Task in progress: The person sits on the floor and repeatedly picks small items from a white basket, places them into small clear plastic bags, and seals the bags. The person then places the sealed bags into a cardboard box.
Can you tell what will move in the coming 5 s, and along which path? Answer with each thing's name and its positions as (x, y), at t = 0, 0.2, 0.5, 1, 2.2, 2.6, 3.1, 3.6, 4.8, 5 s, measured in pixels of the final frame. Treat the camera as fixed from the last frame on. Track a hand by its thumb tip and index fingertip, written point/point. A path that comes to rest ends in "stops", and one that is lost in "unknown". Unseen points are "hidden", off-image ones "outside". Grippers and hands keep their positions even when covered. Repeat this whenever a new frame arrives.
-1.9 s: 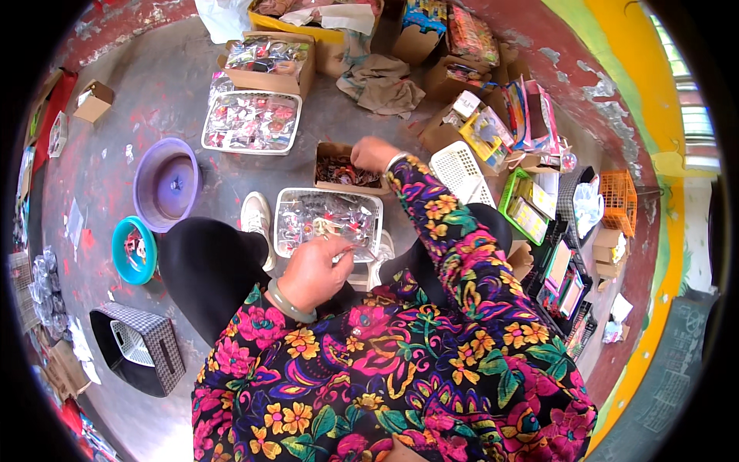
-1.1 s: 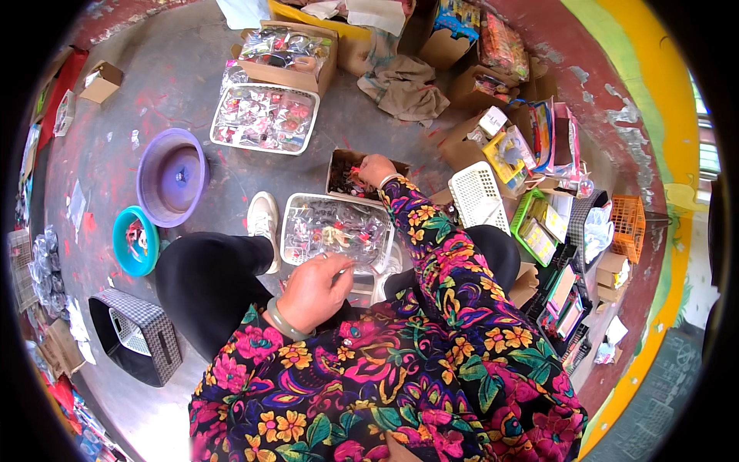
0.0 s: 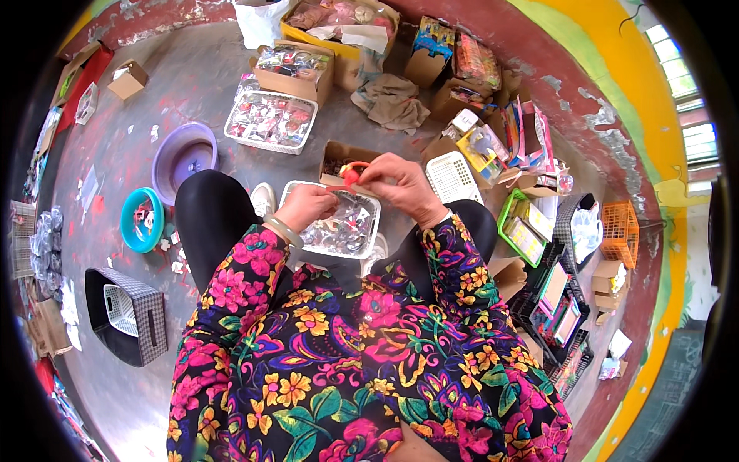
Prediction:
red hair tie with charm: (353, 173) (344, 184) (347, 180) (342, 197) (348, 196) (351, 193) (346, 200) (344, 204) (343, 193) (345, 194)
small clear plastic bag: (336, 202) (341, 202) (343, 202) (343, 205) (347, 201) (348, 198) (346, 204) (344, 206) (341, 187) (343, 187)
left hand: (337, 198)/(339, 205) (338, 200)/(343, 203) (340, 200)/(347, 200) (341, 201)/(351, 197) (344, 200)/(352, 196) (341, 194)/(348, 188) (341, 190)/(351, 190) (339, 184)/(350, 188) (320, 169)/(334, 168) (320, 168)/(335, 167)
right hand: (369, 186)/(364, 176) (356, 196)/(346, 189) (364, 194)/(349, 191) (350, 204)/(346, 200) (357, 187)/(353, 182) (364, 186)/(359, 182) (358, 193)/(353, 189) (356, 192)/(348, 188) (349, 186)/(349, 169) (349, 181)/(347, 180)

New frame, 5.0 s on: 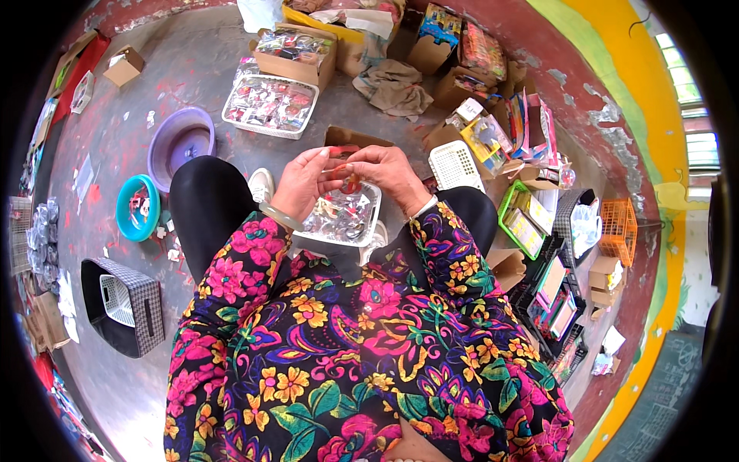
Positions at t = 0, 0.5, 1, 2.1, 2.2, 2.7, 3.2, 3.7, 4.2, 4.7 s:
red hair tie with charm: (346, 179) (357, 157) (357, 162) (340, 168) (336, 165) (334, 173) hidden hidden hidden hidden
small clear plastic bag: (345, 171) (361, 147) (360, 152) (335, 157) (332, 155) (332, 162) (337, 186) hidden hidden hidden
left hand: (322, 151)/(336, 150) (341, 168)/(348, 165) (341, 166)/(346, 160) (316, 150)/(328, 147) (312, 148)/(324, 145) (316, 151)/(326, 149) (340, 171)/(350, 165) (338, 182)/(349, 176) (337, 183)/(346, 182) (343, 179)/(349, 176)
right hand: (352, 165)/(349, 164) (377, 139)/(369, 141) (374, 141)/(367, 145) (354, 161)/(353, 166) (352, 168)/(351, 173) (361, 166)/(362, 165) (344, 170)/(341, 160) (343, 178)/(346, 175) (343, 180)/(349, 177) (348, 172)/(349, 172)

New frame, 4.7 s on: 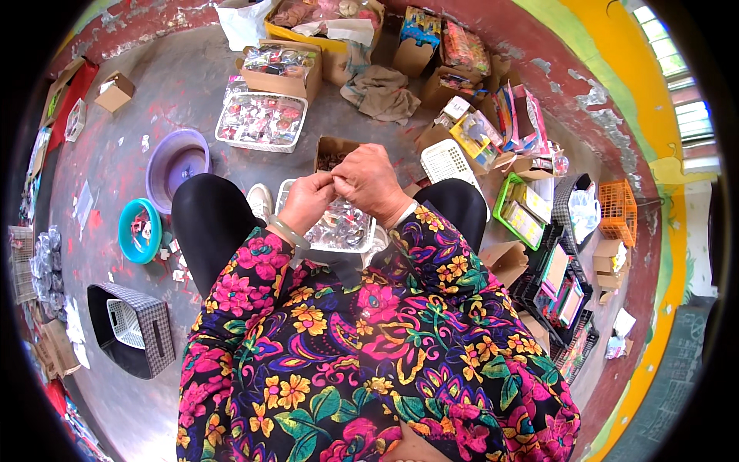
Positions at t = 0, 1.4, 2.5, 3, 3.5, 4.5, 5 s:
red hair tie with charm: hidden (333, 199) hidden (329, 200) (352, 203) (352, 206) (352, 210)
small clear plastic bag: hidden (335, 197) hidden (330, 198) (353, 200) (353, 202) (352, 206)
left hand: (335, 187)/(342, 183) (325, 176)/(336, 178) unknown
right hand: (340, 179)/(341, 179) (478, 280)/(478, 278) (491, 285)/(479, 292) (483, 273)/(478, 282) (375, 191)/(376, 172) (366, 183)/(365, 181) (370, 191)/(360, 184)

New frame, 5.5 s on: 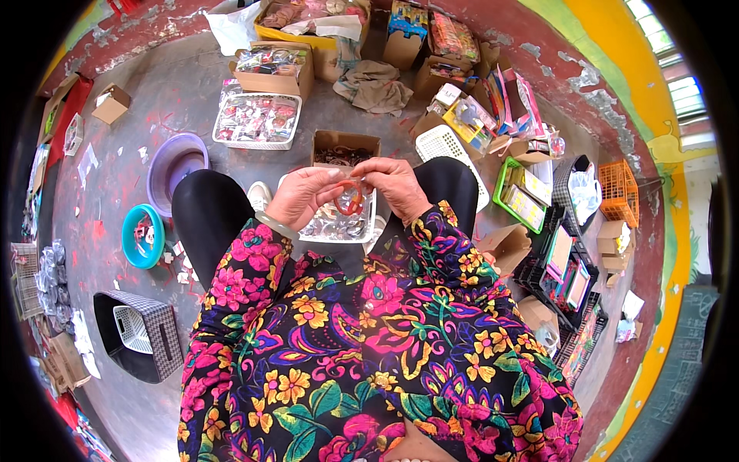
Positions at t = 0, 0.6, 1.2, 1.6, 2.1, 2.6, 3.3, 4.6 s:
red hair tie with charm: (348, 198) (345, 192) (350, 193) (351, 199) (351, 196) (345, 191) (362, 164) (318, 197)
small clear plastic bag: (348, 195) (345, 191) (349, 189) (351, 197) (351, 195) (345, 190) (361, 161) (317, 198)
left hand: (329, 171)/(339, 174) (334, 172)/(343, 172) (330, 169)/(341, 166) (341, 189)/(347, 177) (338, 184)/(341, 184) (329, 170)/(335, 174) (310, 156)/(320, 159) (233, 163)/(244, 151)
right hand: (366, 180)/(355, 174) (357, 171)/(352, 171) (362, 166)/(360, 169) (353, 185)/(353, 183) (359, 174)/(359, 176) (380, 148)/(371, 158) (378, 142)/(373, 147) (325, 198)/(330, 197)

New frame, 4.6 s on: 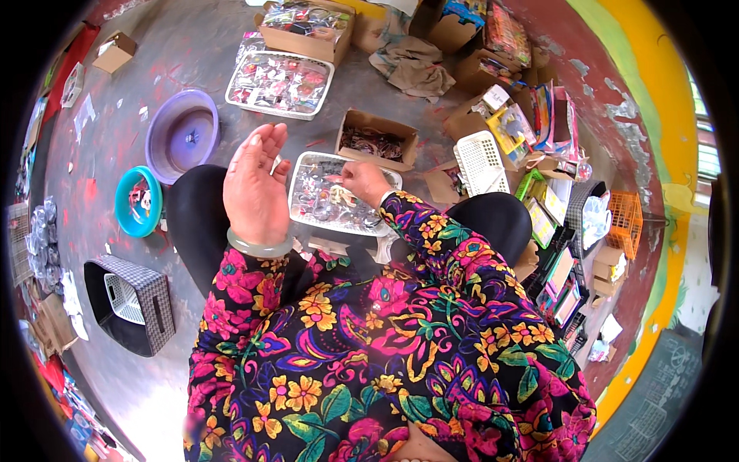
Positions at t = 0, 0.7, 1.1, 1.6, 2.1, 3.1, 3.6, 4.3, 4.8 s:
stack of clear bags with red strips: hidden hidden hidden (481, 189) (472, 185) (379, 160) (361, 164) (355, 173) (350, 171)
left hand: (255, 143)/(268, 129) (266, 148)/(280, 135) (290, 136)/(306, 130) (296, 136)/(310, 136) (302, 145)/(313, 147) (367, 175)/(372, 142) (360, 169)/(365, 163) (360, 167)/(365, 161) (358, 164)/(360, 156)
right hand: (343, 182)/(349, 181) (347, 163)/(346, 161) (528, 153)/(528, 144) (485, 199)/(486, 199) (476, 187)/(479, 188) (397, 156)/(391, 148) (376, 147)/(374, 139) (367, 150)/(369, 152) (365, 151)/(374, 154)

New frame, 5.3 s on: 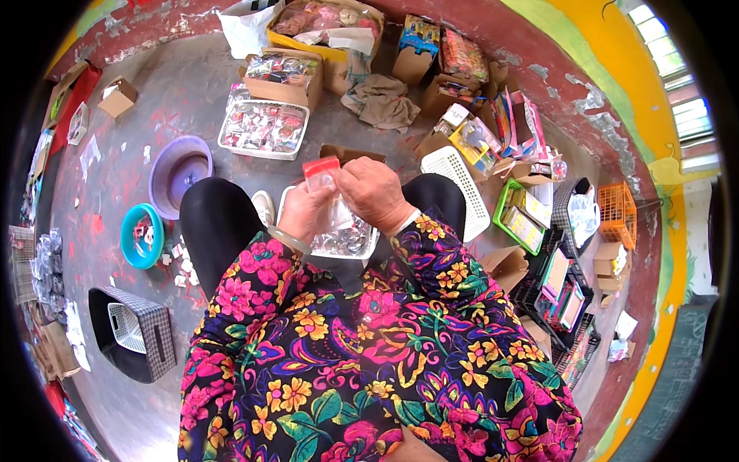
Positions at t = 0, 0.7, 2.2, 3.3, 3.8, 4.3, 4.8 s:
stack of clear bags with red strips: (328, 193) (330, 195) (342, 206) (464, 224) hidden hidden hidden
small clear plastic bag with red strip: hidden hidden hidden hidden (393, 164) (345, 197) (345, 202)
left hand: (333, 186)/(336, 175) (340, 192)/(341, 183) (349, 218)/(353, 199) (336, 191)/(343, 187) (322, 172)/(324, 160) (336, 186)/(340, 186) (336, 190)/(343, 189)
right hand: (340, 180)/(342, 174) (344, 190)/(337, 183) (398, 133)/(386, 144) (484, 209)/(477, 211) (407, 147)/(398, 148) (352, 182)/(348, 184) (352, 192)/(348, 190)

